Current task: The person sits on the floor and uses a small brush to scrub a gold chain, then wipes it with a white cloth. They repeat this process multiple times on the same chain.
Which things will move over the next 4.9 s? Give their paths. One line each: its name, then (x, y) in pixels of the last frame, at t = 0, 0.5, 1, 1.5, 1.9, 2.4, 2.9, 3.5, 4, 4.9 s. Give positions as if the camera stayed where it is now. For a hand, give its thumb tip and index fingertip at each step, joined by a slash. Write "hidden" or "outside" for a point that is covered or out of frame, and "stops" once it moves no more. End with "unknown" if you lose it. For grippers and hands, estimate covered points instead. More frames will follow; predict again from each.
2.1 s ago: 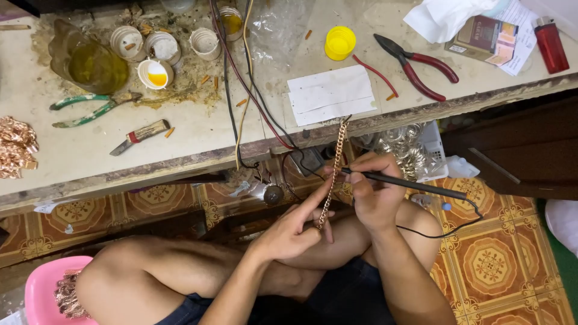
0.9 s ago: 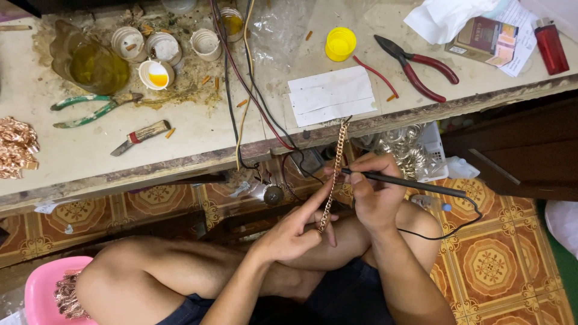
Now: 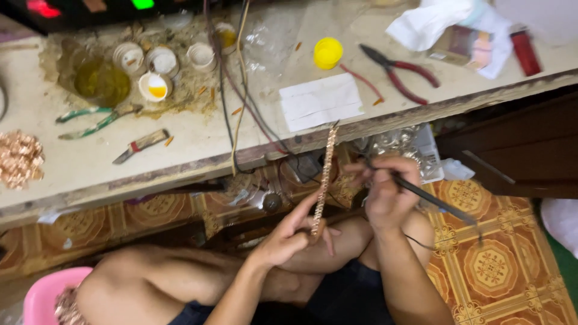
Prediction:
gold link chain: (325, 181) (316, 170) (322, 172) (319, 186) (319, 175) (322, 175) (318, 177) (317, 183) (323, 183) (322, 184)
black wired pen brush: (420, 193) (441, 181) (469, 166) (341, 198) (333, 237) (333, 265) (464, 120) (374, 250) (379, 241) (374, 262)
crumpled white cloth: (426, 23) (426, 23) (448, 96) (317, 168) (311, 201) (309, 229) (445, 76) (412, 21) stops
left hand: (315, 241)/(328, 187) (302, 220)/(309, 220) (307, 225)/(313, 223) (312, 233)/(319, 228) (311, 234)/(318, 228) (310, 241)/(314, 235) (299, 237)/(307, 231) (298, 246)/(308, 237) (303, 243)/(312, 235) (306, 244)/(313, 231)
right hand: (384, 169)/(378, 166) (449, 36)/outside (447, 105)/(469, 85) (330, 175)/(325, 168) (320, 217)/(314, 204) (321, 238)/(314, 229) (448, 90)/(460, 73) (337, 216)/(337, 214) (347, 230)/(346, 227) (337, 233)/(341, 232)

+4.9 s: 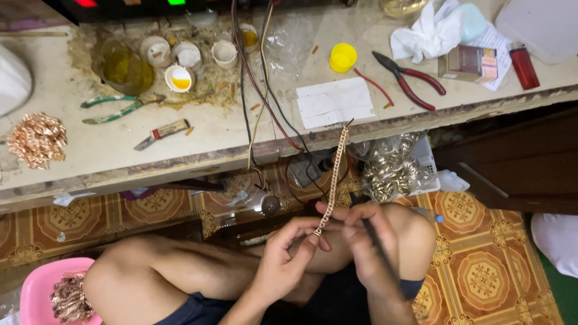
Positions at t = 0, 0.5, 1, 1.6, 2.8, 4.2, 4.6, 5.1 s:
gold link chain: (334, 181) (333, 175) (335, 158) hidden (330, 156) (345, 156) stops
black wired pen brush: (383, 256) (349, 254) (353, 247) (293, 27) (436, 87) (413, 161) (410, 159) (409, 158)
left hand: (317, 238)/(324, 226) (298, 209)/(306, 197) (323, 165)/(339, 156) (331, 163)/(340, 152) (319, 166)/(332, 156) (343, 165)/(347, 156) stops
right hand: (348, 227)/(351, 227) (319, 234)/(329, 231) (340, 221)/(347, 207) (254, 35)/(250, 39) (408, 75)/(394, 56) (368, 160)/(368, 156) stops

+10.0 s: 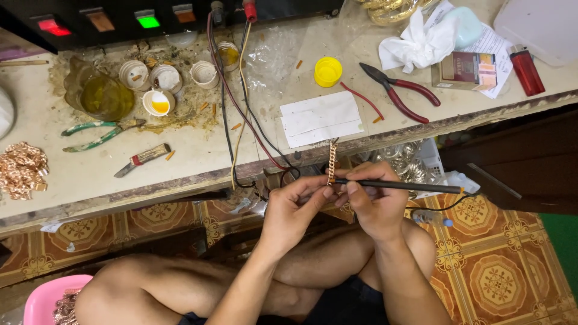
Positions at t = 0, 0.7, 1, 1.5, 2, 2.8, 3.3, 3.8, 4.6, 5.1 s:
black wired pen brush: (399, 185) (407, 170) (406, 170) (405, 170) (405, 170) (405, 171) (407, 172) (406, 173) stops
right hand: (349, 183)/(352, 179) (357, 171)/(358, 169) (358, 171)/(359, 170) (357, 170)/(358, 167) (357, 170)/(357, 168) (356, 169)/(357, 167) (356, 172)/(359, 171) (358, 172)/(359, 172) (354, 171)/(358, 170) (353, 172)/(356, 171)

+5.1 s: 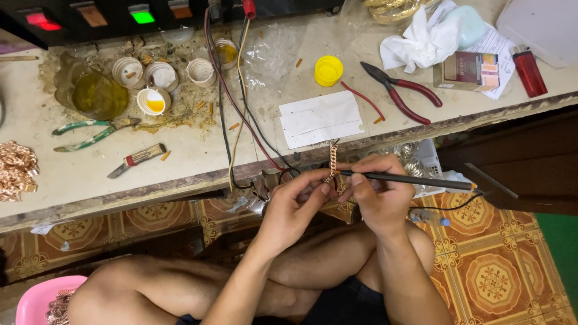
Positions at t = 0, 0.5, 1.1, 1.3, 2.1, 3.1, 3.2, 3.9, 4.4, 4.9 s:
black wired pen brush: (407, 179) (407, 183) (405, 188) (404, 188) (404, 188) (403, 188) (400, 189) (403, 191) (402, 190) (412, 174)

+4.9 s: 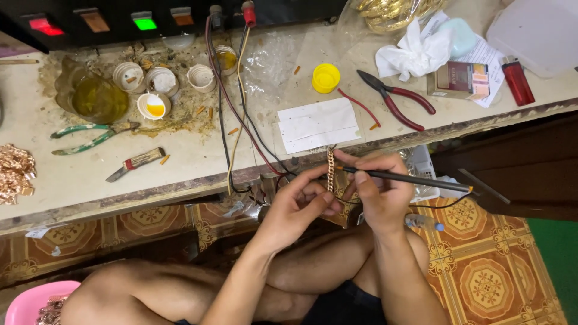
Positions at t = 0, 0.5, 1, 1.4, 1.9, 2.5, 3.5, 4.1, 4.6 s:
black wired pen brush: (407, 179) (401, 174) (401, 175) (402, 175) (402, 175) (402, 176) (402, 178) (418, 184) (402, 91)
crumpled white cloth: (412, 52) (412, 52) (412, 52) (412, 52) (412, 52) (412, 52) (412, 52) (412, 52) (390, 64)
right hand: (358, 171)/(360, 169) (352, 170)/(355, 167) (353, 169)/(356, 168) (354, 170)/(357, 168) (355, 171)/(357, 169) (355, 171)/(357, 169) (352, 171)/(355, 170) (374, 170)/(370, 168) (413, 70)/(402, 54)

